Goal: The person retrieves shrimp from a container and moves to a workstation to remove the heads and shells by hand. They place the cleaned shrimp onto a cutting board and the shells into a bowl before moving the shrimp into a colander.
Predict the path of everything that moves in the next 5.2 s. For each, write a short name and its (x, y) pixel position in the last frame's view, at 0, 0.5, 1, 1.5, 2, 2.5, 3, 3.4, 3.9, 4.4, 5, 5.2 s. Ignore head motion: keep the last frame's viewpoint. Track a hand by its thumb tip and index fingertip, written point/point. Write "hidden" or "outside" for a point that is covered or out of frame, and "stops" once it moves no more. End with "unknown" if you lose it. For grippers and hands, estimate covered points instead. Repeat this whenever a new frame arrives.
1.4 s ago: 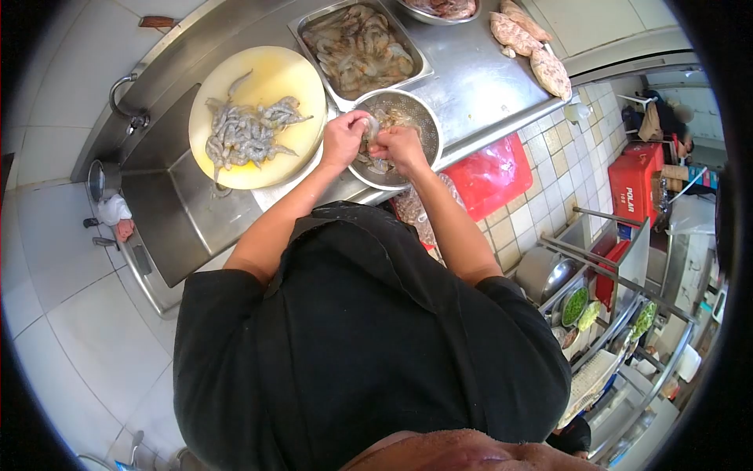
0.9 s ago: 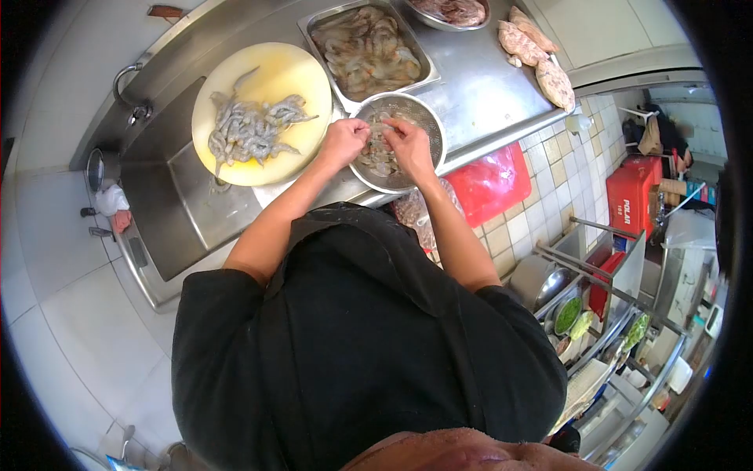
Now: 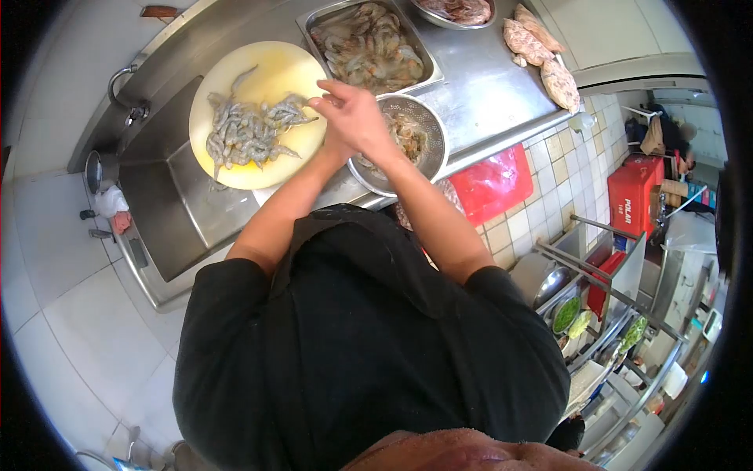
round metal colander: (398, 144) (398, 144) (398, 144) (398, 144) (395, 145) (404, 145) (272, 133) (196, 328) (201, 339) (206, 216) (391, 147) (389, 147)
pile of shrimp shells: (401, 140) (401, 140) (401, 140) (401, 140) (387, 146) (393, 148) (272, 129) (194, 337) (223, 303) hidden hidden hidden
bunch of peeled gray shrimp: (249, 128) (249, 128) (249, 128) (249, 128) (249, 128) (259, 119) (250, 120) (250, 120) (250, 120) (250, 120) (259, 120) (266, 122)
left hand: (376, 119)/(372, 112) (356, 86)/(354, 83) (357, 88)/(352, 85) (358, 91)/(356, 88) (271, 161)/(221, 135) (268, 129)/(231, 98) (251, 211)/(245, 181) (222, 347)/(217, 347) (218, 349)/(196, 356) (215, 274)/(211, 264) (228, 120)/(204, 101) (242, 113)/(220, 91)
right hand: (327, 101)/(329, 88) (400, 119)/(396, 115) (395, 121)/(392, 118) (396, 120)/(394, 116) (425, 152)/(443, 135) (432, 173)/(434, 168) (321, 163)/(322, 131) (215, 261)/(213, 252) (265, 194)/(266, 188) (295, 177)/(292, 172) (413, 159)/(442, 147) (295, 160)/(314, 107)

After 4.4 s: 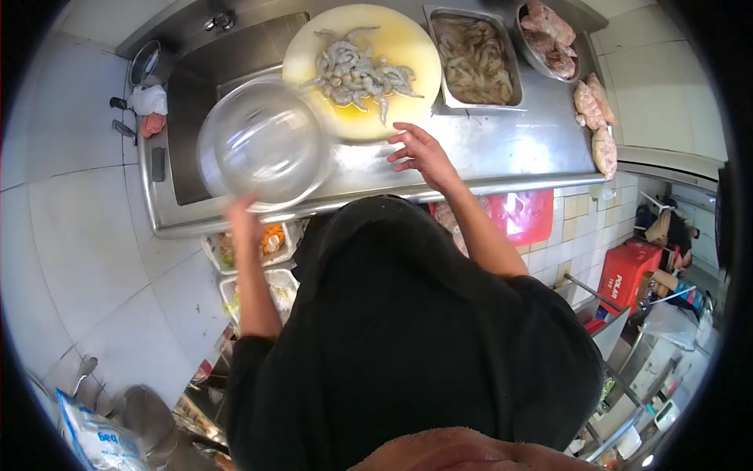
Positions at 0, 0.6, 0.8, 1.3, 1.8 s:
round metal colander: (266, 146) (470, 150) (475, 147) stops
bunch of peeled gray shrimp: (356, 74) (357, 76) (364, 81) (363, 55) (477, 137)
left hand: (257, 208)/(255, 197) (338, 60)/(319, 32) (355, 60)/(340, 31) (359, 43)/(363, 38) (479, 112)/(482, 97)
right hand: (406, 136)/(396, 132) (492, 165)/(517, 165) (400, 123)/(437, 85) (362, 55)/(376, 42) (490, 126)/(500, 120)

